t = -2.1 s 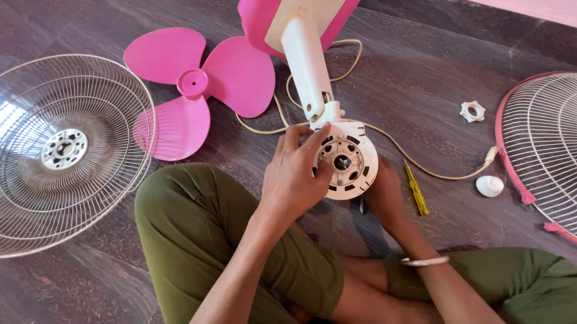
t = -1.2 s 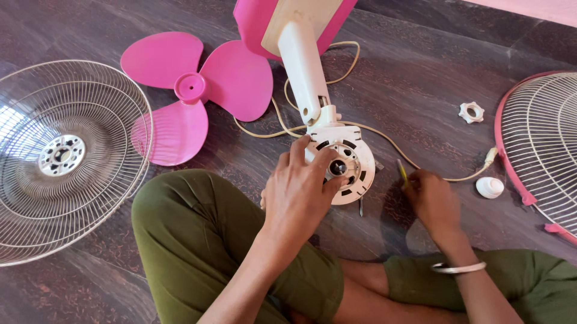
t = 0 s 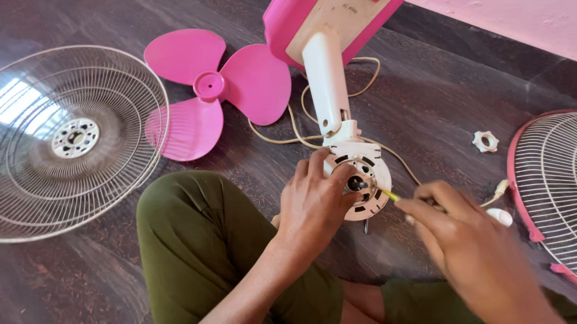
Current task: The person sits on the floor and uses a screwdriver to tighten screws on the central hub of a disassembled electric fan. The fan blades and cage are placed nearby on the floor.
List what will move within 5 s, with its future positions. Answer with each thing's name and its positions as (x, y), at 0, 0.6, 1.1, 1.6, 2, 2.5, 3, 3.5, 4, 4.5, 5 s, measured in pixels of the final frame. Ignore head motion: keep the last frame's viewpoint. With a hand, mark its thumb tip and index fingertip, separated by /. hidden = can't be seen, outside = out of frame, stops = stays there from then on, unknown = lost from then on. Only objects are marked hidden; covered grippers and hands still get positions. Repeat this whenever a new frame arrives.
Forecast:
yellow screwdriver: (401, 201) (390, 182) (395, 184) (416, 176) (406, 212) (393, 226) (374, 216) (360, 201) (377, 209) (371, 208) (371, 202)
left hand: (358, 200)/(352, 170) (349, 196)/(349, 167) (349, 197)/(348, 166) (349, 194)/(350, 165) (338, 191)/(351, 163) (341, 197)/(351, 164) (340, 196)/(351, 163) (338, 194)/(351, 166) (334, 191)/(352, 165) (339, 190)/(353, 166) (340, 192)/(354, 166)
right hand: (413, 224)/(403, 202) (395, 196)/(393, 177) (400, 201)/(392, 180) (412, 188)/(419, 171) (402, 224)/(396, 194) (391, 236)/(388, 216) (387, 239)/(377, 217) (358, 208)/(366, 188) (375, 221)/(373, 199) (382, 225)/(363, 177) (356, 206)/(364, 180)

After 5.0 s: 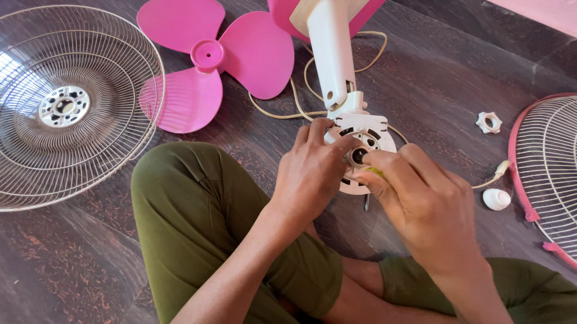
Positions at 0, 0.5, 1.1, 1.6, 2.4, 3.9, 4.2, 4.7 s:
yellow screwdriver: (375, 171) (384, 166) (373, 167) (380, 169) hidden (381, 166) (384, 162) (385, 162)
right hand: (359, 177)/(368, 151) (386, 177)/(391, 141) (377, 180)/(375, 133) (363, 174)/(376, 148) (368, 174)/(374, 144) (386, 174)/(393, 151) (376, 170)/(381, 139) (388, 179)/(394, 150)

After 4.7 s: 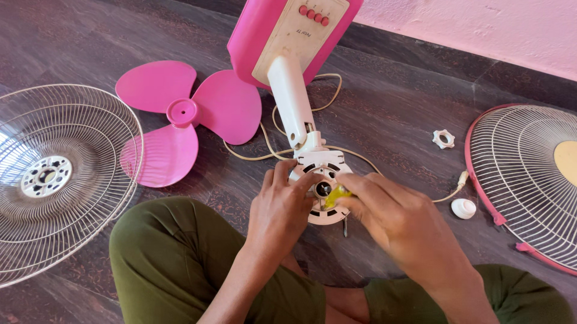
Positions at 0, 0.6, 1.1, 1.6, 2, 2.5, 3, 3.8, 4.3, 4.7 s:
yellow screwdriver: (336, 194) (333, 202) (332, 200) (338, 192) (334, 197) (337, 200) (340, 203) (338, 203) (330, 201) (326, 204)
right hand: (342, 209)/(342, 183) (339, 216)/(323, 178) (337, 212)/(329, 187) (339, 211)/(333, 187) (350, 208)/(337, 180) (332, 208)/(326, 184) (340, 214)/(347, 189) (343, 212)/(346, 188) (339, 220)/(330, 181) (328, 197)/(330, 183)

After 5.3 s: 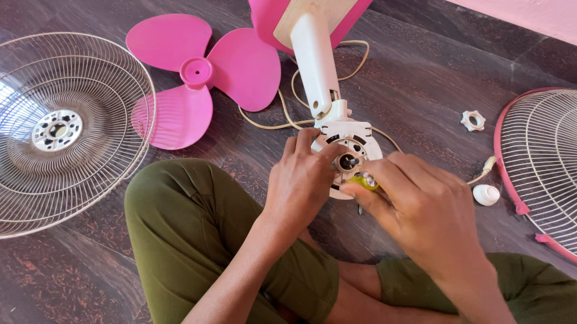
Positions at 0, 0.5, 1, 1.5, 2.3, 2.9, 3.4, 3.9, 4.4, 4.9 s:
yellow screwdriver: (362, 181) (360, 177) (364, 179) (367, 177) (373, 176) (362, 178) (362, 176) (356, 173) stops
right hand: (351, 188)/(366, 168) (363, 194)/(363, 158) (350, 178)/(354, 158) (361, 180)/(381, 166) (365, 182)/(384, 169) (373, 195)/(360, 159) (371, 193)/(362, 160) (372, 190)/(363, 161) (369, 193)/(357, 163) (375, 189)/(363, 161)

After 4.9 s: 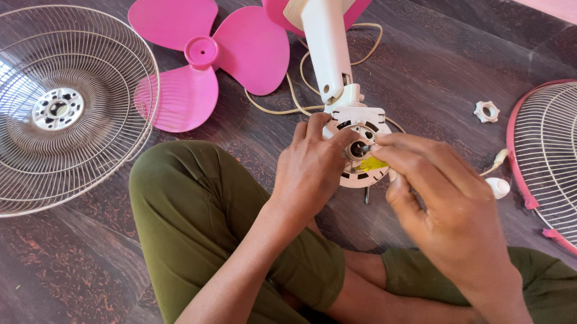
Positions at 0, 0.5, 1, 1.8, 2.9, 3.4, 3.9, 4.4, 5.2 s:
yellow screwdriver: (371, 164) (372, 163) (371, 164) (372, 145) (353, 149) (348, 132) (354, 128) (362, 134) (342, 140)
left hand: (342, 163)/(354, 135) (344, 164)/(356, 134) (343, 163)/(355, 133) (333, 169)/(320, 98) (336, 169)/(314, 94) (336, 169)/(318, 93) (336, 171)/(318, 96) (334, 168)/(319, 96) (333, 168)/(323, 102)
right hand: (391, 179)/(381, 149) (387, 177)/(380, 145) (385, 178)/(380, 146) (378, 155)/(388, 118) (367, 163)/(355, 118) (340, 145)/(338, 105) (343, 143)/(348, 100) (353, 136)/(367, 116) (344, 152)/(339, 113)

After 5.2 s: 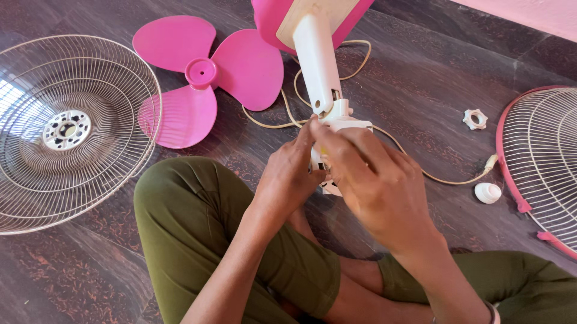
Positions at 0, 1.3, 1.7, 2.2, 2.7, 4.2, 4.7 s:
yellow screwdriver: (325, 150) (334, 143) (333, 145) (339, 138) (344, 144) (340, 139) (346, 137)
right hand: (328, 161)/(319, 126) (334, 151)/(331, 119) (349, 153)/(334, 118) (334, 150)/(335, 118) (338, 146)/(343, 120) (350, 145)/(348, 121) (361, 147)/(352, 105)

